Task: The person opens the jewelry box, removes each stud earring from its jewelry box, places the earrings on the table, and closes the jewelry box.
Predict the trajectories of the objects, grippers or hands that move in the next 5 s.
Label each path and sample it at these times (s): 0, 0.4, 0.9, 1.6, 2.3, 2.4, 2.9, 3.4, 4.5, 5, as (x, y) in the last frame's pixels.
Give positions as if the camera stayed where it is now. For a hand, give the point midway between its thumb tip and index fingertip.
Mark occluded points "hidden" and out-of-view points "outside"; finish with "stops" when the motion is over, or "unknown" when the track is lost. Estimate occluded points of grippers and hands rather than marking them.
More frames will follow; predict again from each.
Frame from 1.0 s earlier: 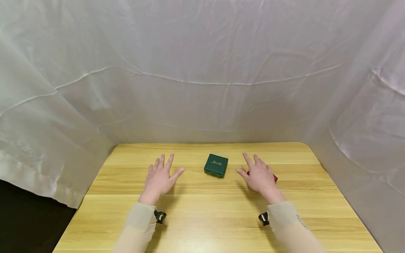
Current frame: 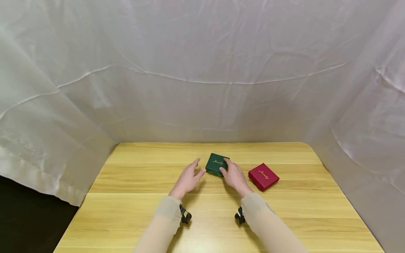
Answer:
green jewelry box lid with gold lettering: (217, 163) (216, 163) (215, 165) (209, 176) (206, 187) (207, 188) (207, 191) stops
green jewelry box base with black insert: (216, 169) (215, 170) (215, 172) (209, 182) (206, 193) (207, 194) stops
left hand: (203, 163) (209, 167) (211, 169) (203, 176) (200, 188) (200, 189) (201, 191) (200, 192) (204, 190) (203, 191)
right hand: (223, 162) (222, 165) (221, 166) (216, 178) (213, 189) (213, 190) stops

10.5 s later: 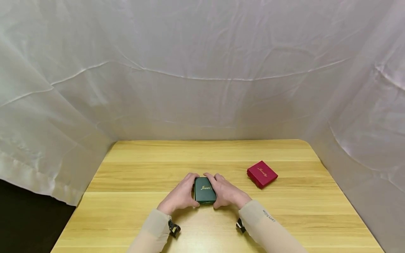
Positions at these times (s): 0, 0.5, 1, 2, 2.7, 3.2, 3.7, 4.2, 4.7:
green jewelry box lid with gold lettering: (205, 188) (206, 188) (205, 188) (199, 186) (186, 177) (174, 169) (173, 168) stops
left hand: (202, 191) (201, 190) (201, 189) (194, 186) (180, 178) (169, 170) (167, 168) stops

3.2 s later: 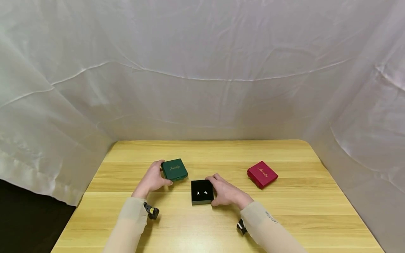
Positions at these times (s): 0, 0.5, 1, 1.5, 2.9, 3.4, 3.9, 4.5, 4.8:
left hand: (170, 170) (167, 168) (166, 166) (167, 167) (195, 188) (197, 192) stops

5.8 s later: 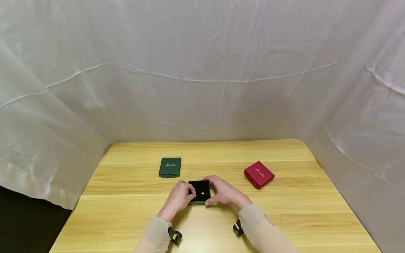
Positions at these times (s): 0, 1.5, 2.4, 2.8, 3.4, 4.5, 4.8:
small stud earring: (195, 195) (154, 192) stops
left hand: (196, 196) (153, 193) (152, 193) (151, 190) (152, 185) (195, 185) (200, 186)

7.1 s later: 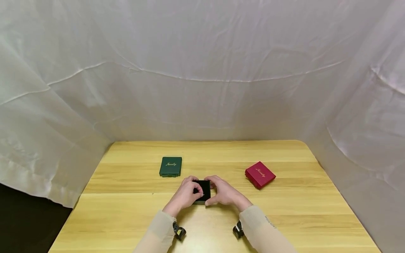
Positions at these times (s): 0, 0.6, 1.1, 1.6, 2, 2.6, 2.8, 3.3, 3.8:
small stud earring: (202, 194) (201, 193) (189, 192) (162, 193) (147, 194) (146, 196) (149, 195) stops
left hand: (203, 195) (201, 194) (188, 192) (162, 192) (147, 194) (146, 196) (148, 195) stops

